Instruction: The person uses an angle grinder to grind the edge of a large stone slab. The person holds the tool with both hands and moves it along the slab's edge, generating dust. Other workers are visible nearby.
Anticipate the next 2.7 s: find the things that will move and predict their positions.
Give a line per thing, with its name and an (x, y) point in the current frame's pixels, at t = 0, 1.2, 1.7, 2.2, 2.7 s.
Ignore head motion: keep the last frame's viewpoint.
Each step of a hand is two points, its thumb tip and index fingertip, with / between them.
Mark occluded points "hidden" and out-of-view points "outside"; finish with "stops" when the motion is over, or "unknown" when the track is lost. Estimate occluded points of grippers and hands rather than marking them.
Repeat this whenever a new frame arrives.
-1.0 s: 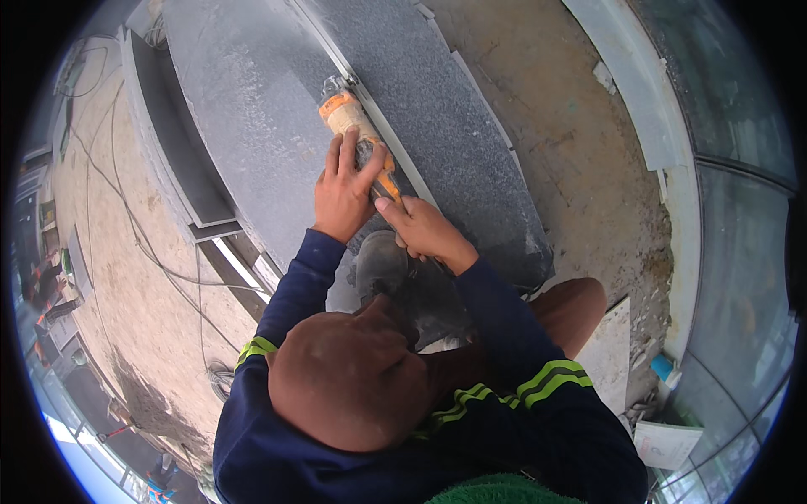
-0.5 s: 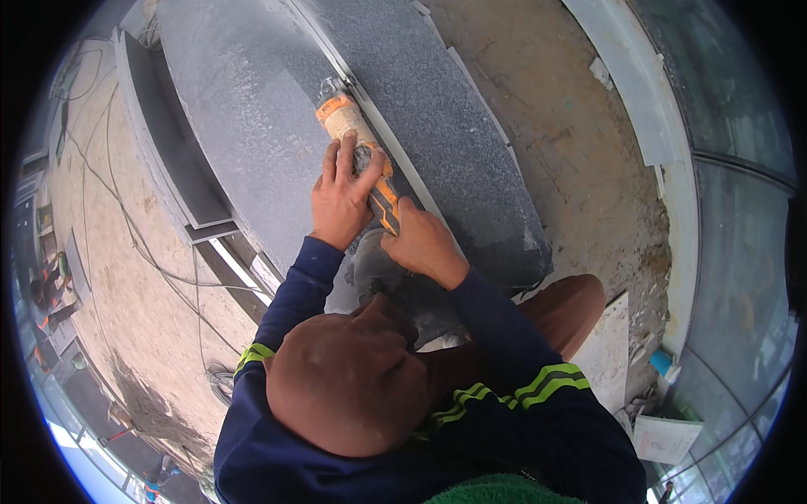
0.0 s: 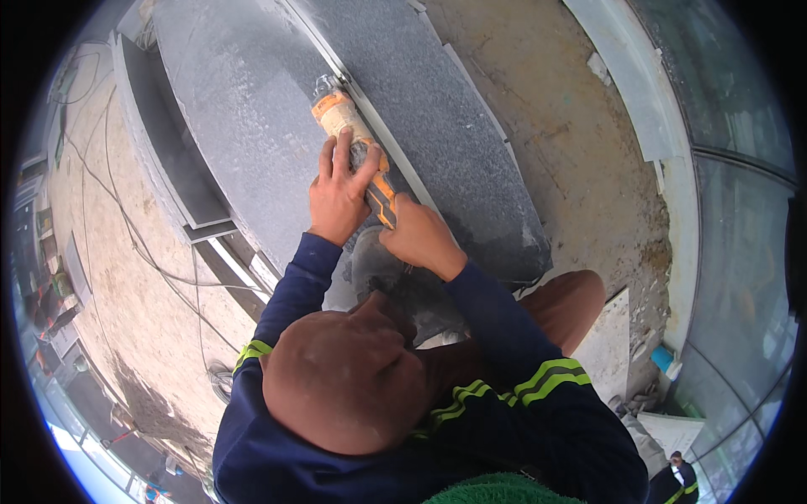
left hand: (369, 184)/(377, 148) (370, 198)/(387, 168) (364, 179)/(376, 146) (367, 185)/(381, 152) (372, 194)/(385, 162)
right hand: (390, 231)/(400, 214) (397, 251)/(406, 233) (388, 226)/(397, 208) (391, 232)/(400, 216) (397, 245)/(404, 227)

